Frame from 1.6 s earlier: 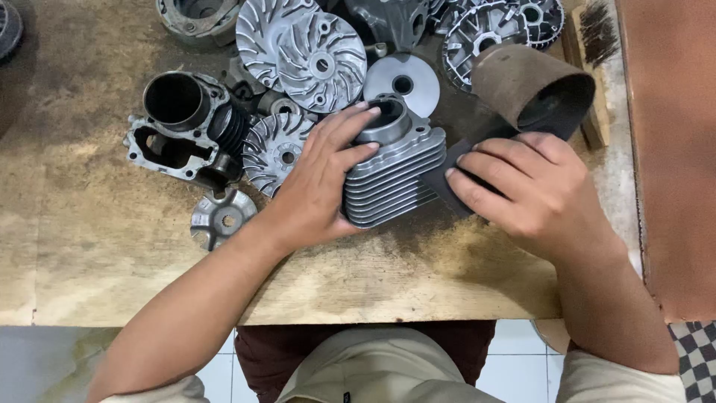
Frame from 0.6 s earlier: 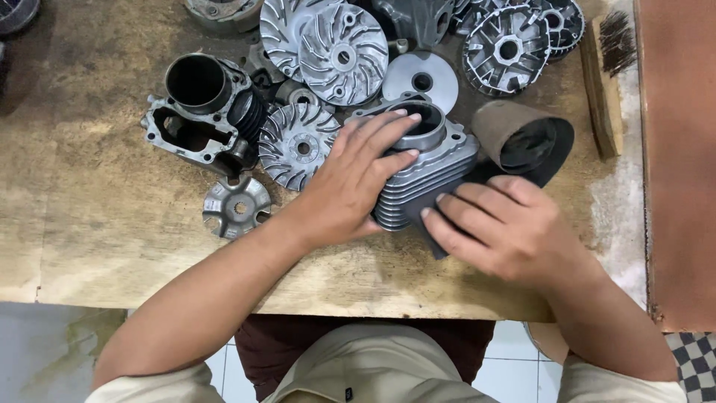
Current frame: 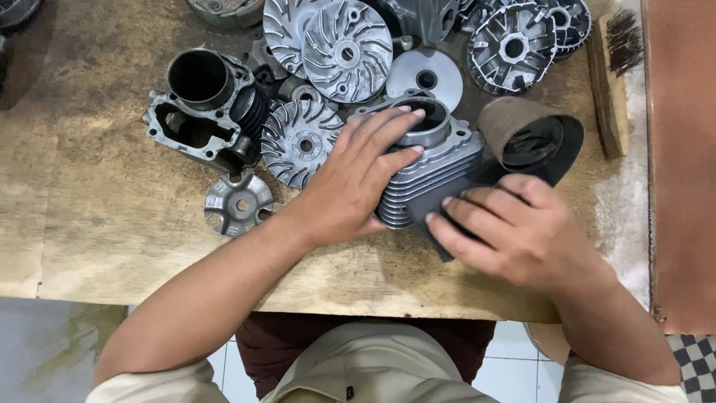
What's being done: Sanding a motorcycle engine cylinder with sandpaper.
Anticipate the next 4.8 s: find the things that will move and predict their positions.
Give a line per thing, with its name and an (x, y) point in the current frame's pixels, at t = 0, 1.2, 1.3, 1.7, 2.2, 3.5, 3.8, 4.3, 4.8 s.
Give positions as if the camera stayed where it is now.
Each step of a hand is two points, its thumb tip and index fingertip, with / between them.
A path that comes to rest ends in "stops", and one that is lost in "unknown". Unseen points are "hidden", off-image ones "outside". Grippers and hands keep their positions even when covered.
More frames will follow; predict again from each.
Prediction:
curled dark sandpaper sheet: (518, 158) (519, 158) (516, 164) (515, 149) (508, 138) (527, 148) (517, 165) (517, 173) (519, 167)
left hand: (399, 218)/(420, 151) (388, 232)/(428, 160) (393, 226)/(426, 158) (407, 214)/(417, 139) (408, 210)/(414, 133) (396, 219)/(427, 148) (394, 219)/(428, 147) (402, 217)/(428, 151) (401, 217)/(418, 150)
right hand: (451, 219)/(434, 215) (461, 215)/(441, 214) (447, 221)/(429, 224) (460, 186)/(438, 194) (472, 170)/(477, 184) (471, 211)/(451, 197) (441, 234)/(426, 213) (440, 240)/(422, 222) (455, 235)/(441, 212)

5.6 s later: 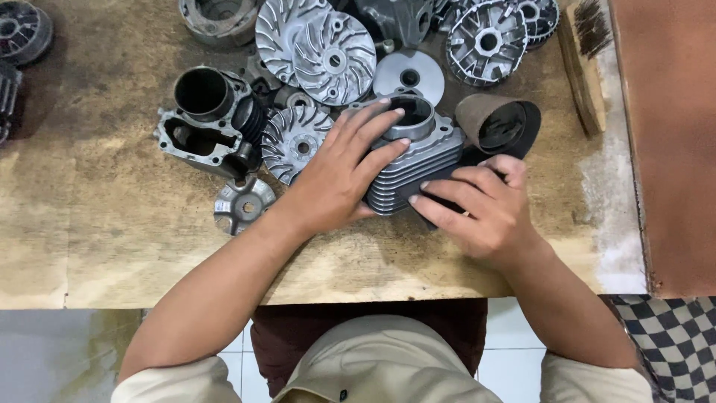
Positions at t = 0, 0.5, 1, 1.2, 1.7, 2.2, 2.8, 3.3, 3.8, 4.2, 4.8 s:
curled dark sandpaper sheet: (490, 142) (520, 124) (555, 114) (556, 114) (535, 121) (498, 141) (492, 150) (493, 150) (493, 141) (490, 155) (492, 155)
left hand: (397, 211)/(407, 140) (385, 208)/(407, 141) (385, 203)/(399, 134) (380, 205)/(398, 136) (370, 220)/(404, 139) (371, 221)/(408, 144) (379, 225)/(415, 151) stops
right hand: (439, 210)/(413, 205) (482, 179)/(466, 178) (516, 157)/(493, 164) (515, 159)/(495, 165) (486, 178)/(475, 178) (440, 198)/(433, 196) (429, 217)/(416, 209) (429, 215)/(420, 210) (442, 205)/(432, 204) (415, 225)/(405, 218) (415, 229)/(404, 222)

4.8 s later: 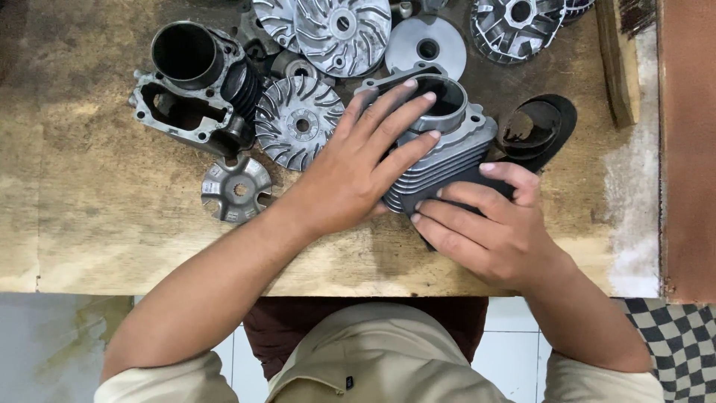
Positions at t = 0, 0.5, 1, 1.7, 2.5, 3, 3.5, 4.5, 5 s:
silver finned engine cylinder: (435, 146) (433, 145) (433, 143) (431, 139) (430, 138) (422, 128) (423, 127) (428, 136) (433, 137)
curled dark sandpaper sheet: (525, 147) (528, 140) (532, 130) (530, 127) (546, 118) (593, 106) (597, 106) (522, 136) (526, 137)
left hand: (388, 212)/(434, 136) (390, 213)/(433, 136) (385, 213)/(430, 132) (381, 208)/(429, 128) (394, 199)/(427, 123) (404, 181)/(413, 103) (405, 183)/(414, 106) (385, 204)/(423, 122) (394, 201)/(428, 123)
right hand: (427, 224)/(416, 216) (437, 210)/(431, 207) (462, 192)/(452, 197) (465, 190)/(447, 196) (495, 172)/(473, 179) (544, 165)/(520, 158) (534, 163)/(513, 163) (443, 203)/(434, 199) (432, 207)/(425, 205)

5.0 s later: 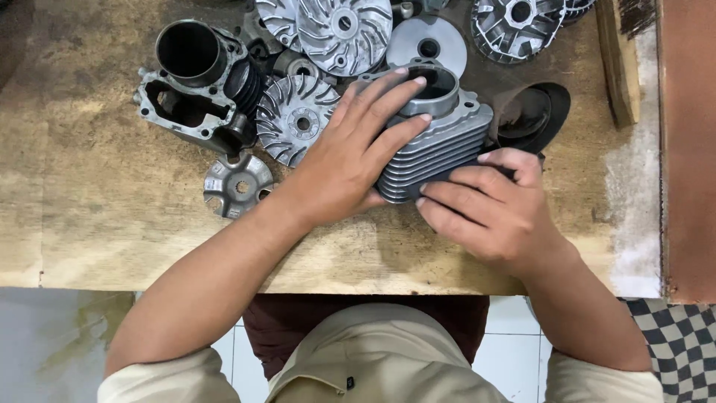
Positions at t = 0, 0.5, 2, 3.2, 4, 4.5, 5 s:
curled dark sandpaper sheet: (521, 133) (521, 128) (522, 134) (557, 107) (536, 118) (528, 128) (526, 132)
left hand: (393, 200)/(426, 120) (392, 197)/(429, 119) (383, 206)/(431, 121) (407, 185)/(420, 109) (397, 191)/(430, 113) (384, 200)/(430, 117) (387, 202)/(431, 120)
right hand: (430, 204)/(423, 201) (444, 199)/(437, 196) (427, 208)/(421, 205) (510, 156)/(486, 172) (468, 186)/(464, 189) (449, 203)/(441, 200) (438, 217)/(429, 210)

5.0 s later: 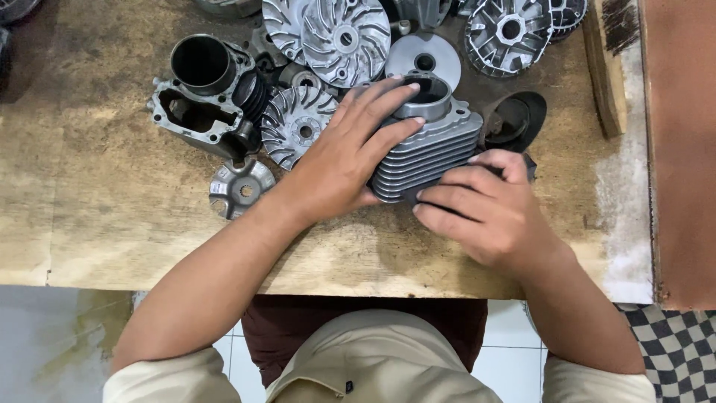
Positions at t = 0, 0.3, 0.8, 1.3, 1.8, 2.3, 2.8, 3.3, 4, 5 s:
curled dark sandpaper sheet: (509, 133) (508, 131) (505, 138) (505, 134) (508, 129) (510, 126) (537, 111) (544, 113) (511, 133) (512, 129)
left hand: (382, 205)/(422, 123) (386, 202)/(420, 123) (385, 207)/(422, 124) (387, 203)/(424, 122) (393, 201)/(425, 125) (390, 195)/(425, 118) (387, 190)/(416, 113) (388, 193)/(417, 113) (385, 196)/(419, 115) (383, 196)/(425, 118)
right hand: (430, 215)/(421, 209) (442, 206)/(429, 207) (420, 220)/(410, 215) (429, 215)/(417, 214) (442, 208)/(427, 205) (432, 203)/(420, 198) (507, 172)/(476, 178) (503, 175)/(481, 181) (437, 207)/(426, 199) (452, 204)/(435, 206)

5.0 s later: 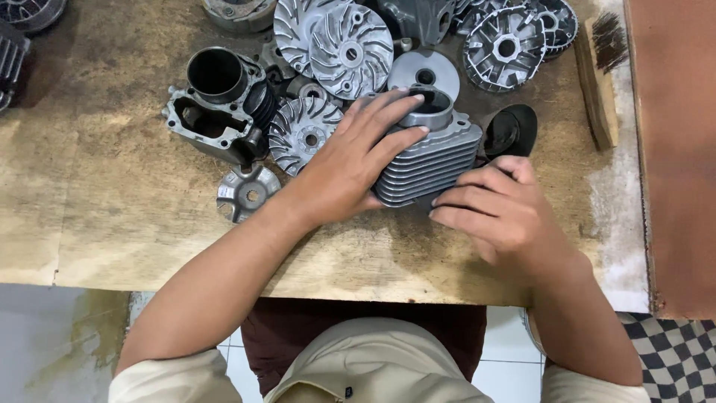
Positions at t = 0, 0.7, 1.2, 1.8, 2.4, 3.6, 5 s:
curled dark sandpaper sheet: (507, 140) (497, 139) (497, 145) (499, 143) (502, 137) (511, 124) (511, 121)
right hand: (452, 211)/(435, 213) (436, 211)/(417, 213) (416, 228)/(399, 217) (420, 224)/(405, 221) (434, 223)/(419, 217) (487, 202)/(469, 204) (492, 197)/(470, 198)

